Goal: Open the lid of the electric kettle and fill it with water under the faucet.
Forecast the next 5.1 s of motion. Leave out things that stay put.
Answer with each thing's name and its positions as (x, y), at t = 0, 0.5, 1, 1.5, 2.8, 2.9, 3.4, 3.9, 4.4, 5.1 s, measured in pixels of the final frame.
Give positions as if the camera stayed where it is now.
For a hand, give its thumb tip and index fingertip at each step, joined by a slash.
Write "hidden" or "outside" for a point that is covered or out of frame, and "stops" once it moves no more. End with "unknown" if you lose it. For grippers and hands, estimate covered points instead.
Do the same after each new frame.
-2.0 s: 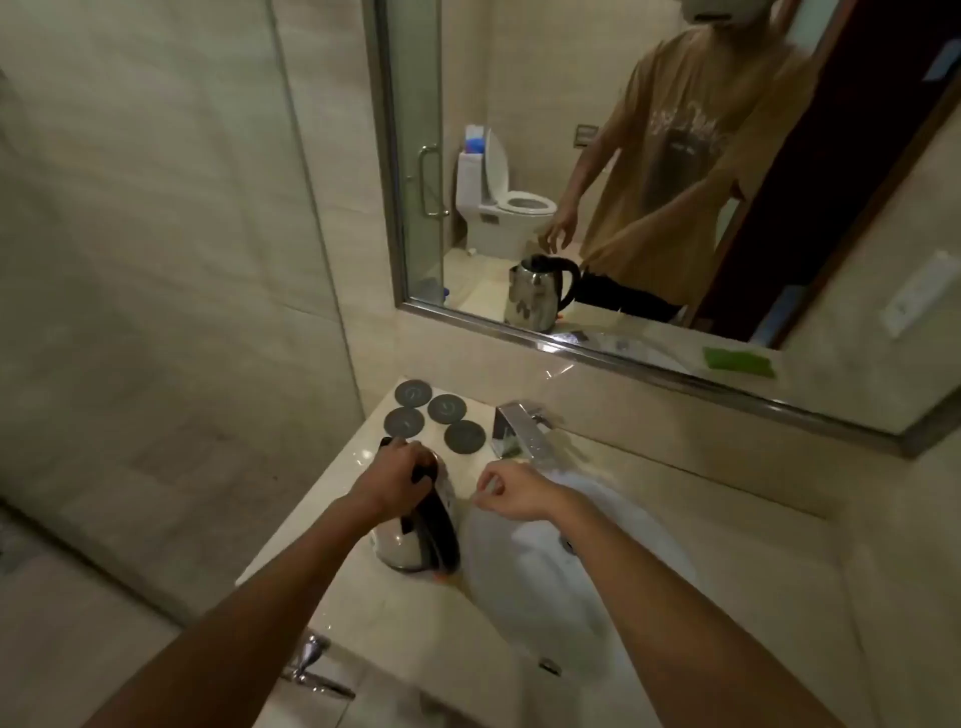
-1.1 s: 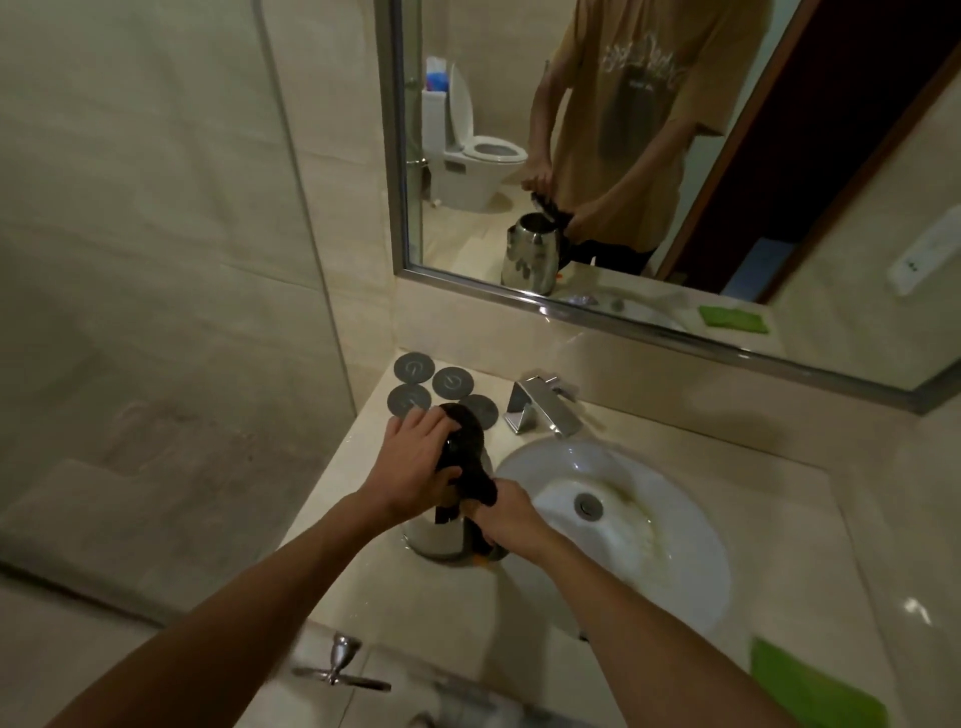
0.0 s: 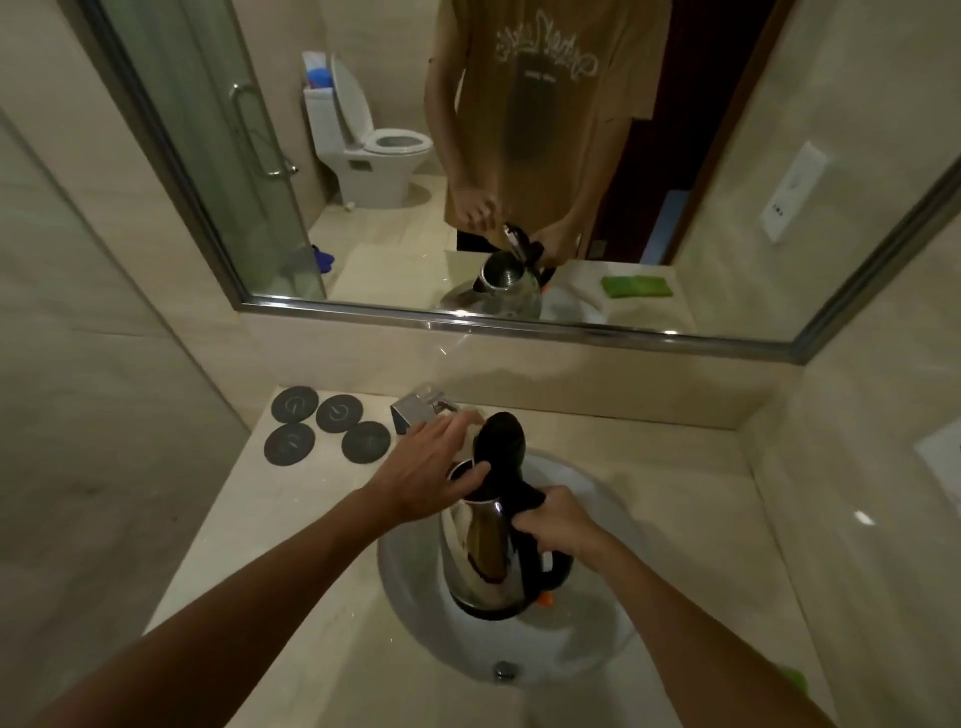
steel electric kettle with black lid and handle: (495, 537) (491, 524) (471, 510) stops
left hand: (488, 461)/(483, 422) (455, 423)/(458, 405) (460, 405)/(454, 403) (461, 399)/(456, 398) (417, 493)/(413, 485) (434, 516)/(422, 496) (462, 515)/(446, 492) (458, 513)/(447, 490) stops
right hand: (512, 523)/(515, 519) (514, 520)/(519, 516) (498, 509)/(503, 509) (496, 503)/(499, 505) (497, 510)/(498, 509) stops

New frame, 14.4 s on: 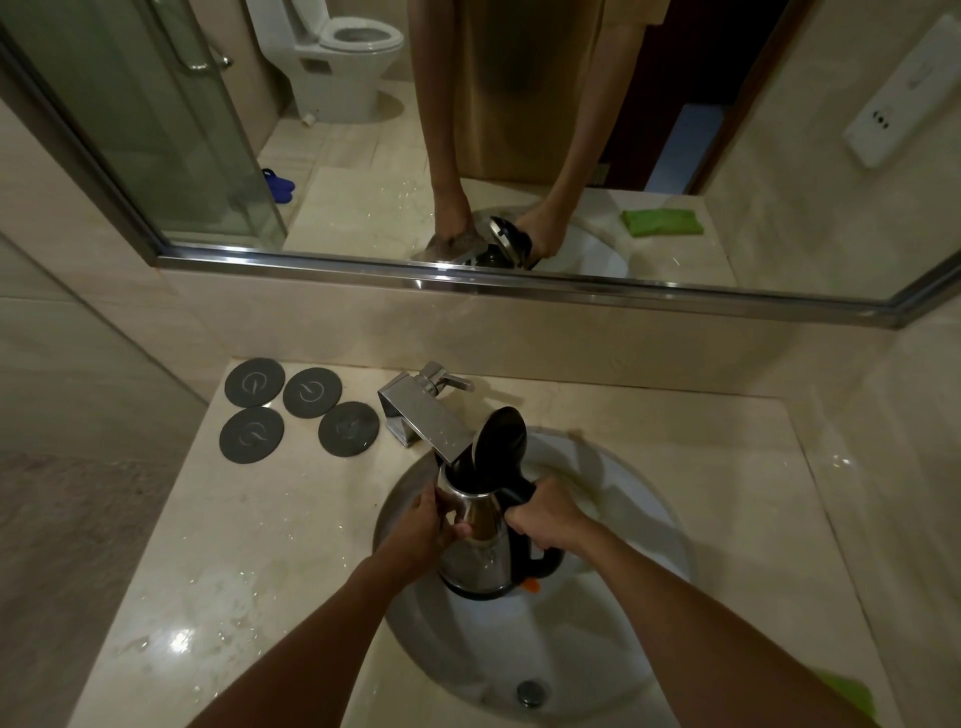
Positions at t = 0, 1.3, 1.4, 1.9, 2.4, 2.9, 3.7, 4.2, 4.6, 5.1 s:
steel electric kettle with black lid and handle: (483, 528) (485, 529) (485, 529) (485, 528) (486, 529) (486, 528) (487, 522) (487, 515) (482, 505) (479, 507)
left hand: (471, 525)/(456, 495) (471, 524)/(459, 493) (470, 525)/(460, 495) (470, 526)/(457, 495) (471, 527)/(457, 492) (470, 527)/(457, 498) (472, 521)/(457, 496) (472, 516)/(455, 487) (469, 509)/(456, 484) (466, 513)/(450, 476)
right hand: (515, 520)/(519, 517) (515, 523)/(517, 519) (514, 523)/(517, 517) (514, 523)/(518, 520) (514, 524)/(518, 521) (515, 523)/(519, 522) (514, 514)/(517, 512) (512, 506)/(521, 509) (505, 498)/(511, 495) (501, 502)/(508, 498)

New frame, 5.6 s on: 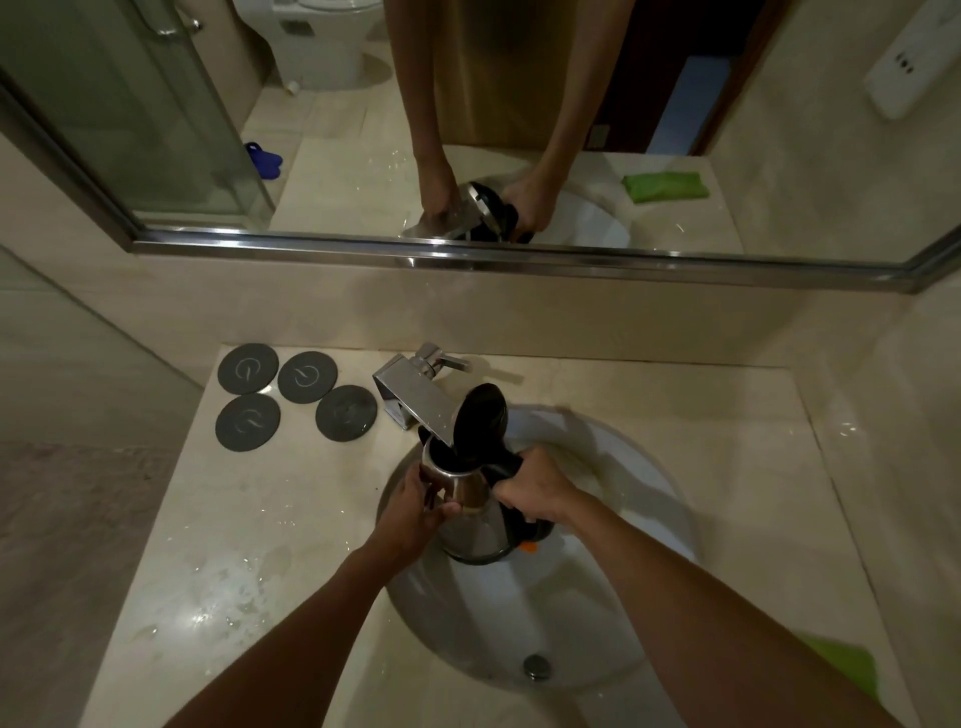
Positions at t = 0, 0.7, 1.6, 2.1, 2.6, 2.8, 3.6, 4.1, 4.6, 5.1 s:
left hand: (459, 503)/(443, 473) (457, 498)/(446, 467) (457, 501)/(443, 463) (459, 502)/(443, 452) (456, 502)/(440, 446) (456, 502)/(439, 446) (457, 501)/(440, 448) (458, 504)/(438, 445) (463, 509)/(440, 456) (463, 510)/(437, 462)

